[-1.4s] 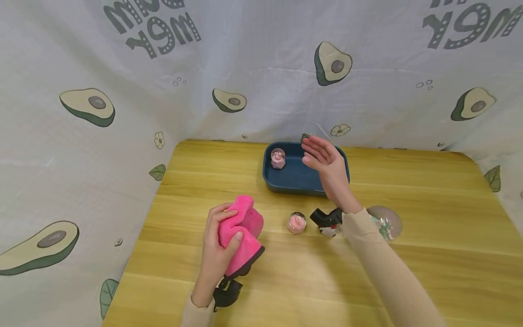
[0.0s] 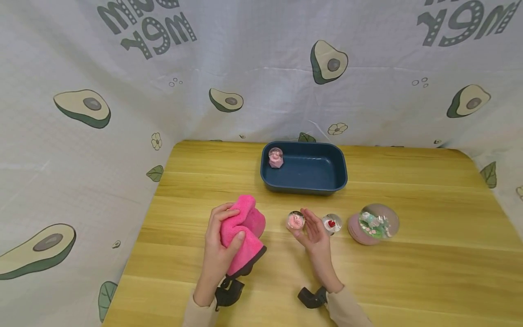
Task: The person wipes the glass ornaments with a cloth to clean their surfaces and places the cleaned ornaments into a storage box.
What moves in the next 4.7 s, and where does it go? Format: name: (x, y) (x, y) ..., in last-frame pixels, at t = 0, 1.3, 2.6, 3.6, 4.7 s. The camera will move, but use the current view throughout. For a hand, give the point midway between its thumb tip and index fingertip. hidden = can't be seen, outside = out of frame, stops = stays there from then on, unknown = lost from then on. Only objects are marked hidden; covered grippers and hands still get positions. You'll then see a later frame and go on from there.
pink cleaning cloth: (244, 236) (246, 234) (258, 229) (283, 239) (280, 237)
small snow globe with pink base: (296, 221) (297, 221) (313, 214) (300, 230) (297, 230)
left hand: (251, 223) (253, 221) (268, 215) (293, 215) (292, 222)
right hand: (311, 222) (305, 222) (326, 216) (312, 239) (312, 239)

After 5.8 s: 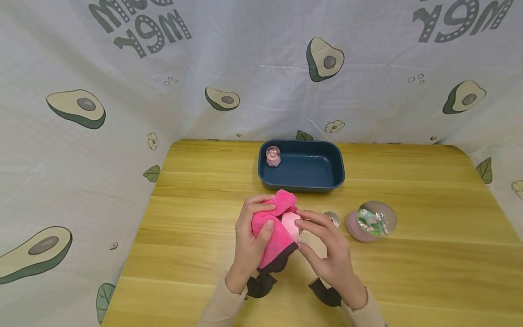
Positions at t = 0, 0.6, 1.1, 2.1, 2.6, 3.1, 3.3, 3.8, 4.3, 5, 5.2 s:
left hand: (285, 215) (296, 226) (282, 217) (284, 218) (292, 227) (284, 217) (283, 217) (289, 227) (290, 226) (285, 218) (287, 221)
right hand: (306, 237) (314, 226) (305, 238) (307, 237) (311, 232) (307, 236) (304, 242) (310, 238) (309, 229) (304, 241) (306, 238)

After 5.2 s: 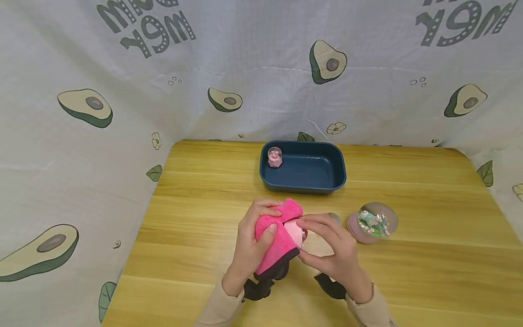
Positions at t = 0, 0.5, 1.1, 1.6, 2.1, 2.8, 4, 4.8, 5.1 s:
pink cleaning cloth: (276, 238) (284, 234) (279, 226) (273, 222) (275, 223) (279, 227) (285, 236) stops
small snow globe with pink base: (293, 231) (297, 230) (298, 227) (309, 214) (319, 214) (307, 218) (302, 229) stops
left hand: (289, 221) (296, 227) (286, 219) (278, 213) (281, 212) (288, 212) (297, 225) (297, 225) (293, 223)
right hand: (308, 238) (312, 230) (317, 227) (327, 219) (326, 218) (321, 222) (316, 229) stops

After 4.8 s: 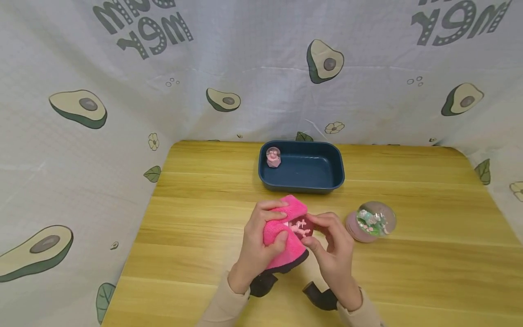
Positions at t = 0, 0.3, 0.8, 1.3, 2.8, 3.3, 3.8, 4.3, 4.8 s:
pink cleaning cloth: (284, 235) (280, 235) (277, 237) (281, 237) (274, 236) (281, 234) (274, 237) (284, 233) (273, 237)
left hand: (296, 225) (291, 223) (290, 219) (293, 223) (284, 217) (291, 223) (285, 215) (294, 225) (282, 213)
right hand: (316, 230) (313, 228) (312, 232) (312, 230) (306, 233) (308, 225) (307, 234) (311, 225) (303, 240)

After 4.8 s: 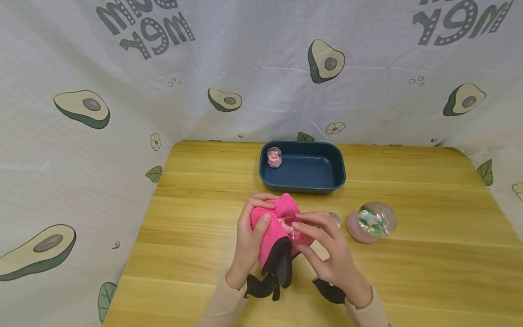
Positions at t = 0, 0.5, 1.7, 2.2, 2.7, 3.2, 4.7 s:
pink cleaning cloth: (274, 236) (279, 237) (284, 235) (277, 230) (266, 227) (251, 239) (251, 240)
small snow globe with pink base: (294, 229) (298, 232) (301, 229) (302, 226) (305, 227) (312, 202) (299, 157)
left hand: (283, 213) (291, 221) (295, 224) (286, 217) (271, 214) (255, 223) (255, 225)
right hand: (304, 239) (313, 237) (311, 228) (315, 224) (318, 222) (326, 199) (310, 147)

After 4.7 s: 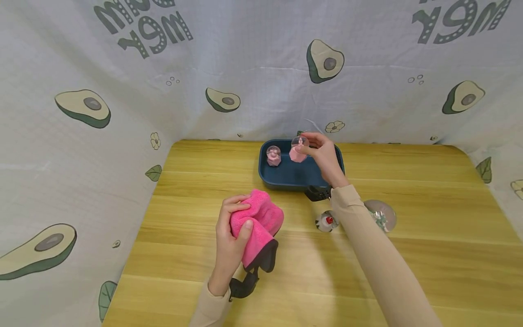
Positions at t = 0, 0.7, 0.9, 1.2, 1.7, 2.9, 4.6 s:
right hand: (310, 140) (304, 144) (303, 144) (302, 146) (302, 149) (304, 151) (364, 191)

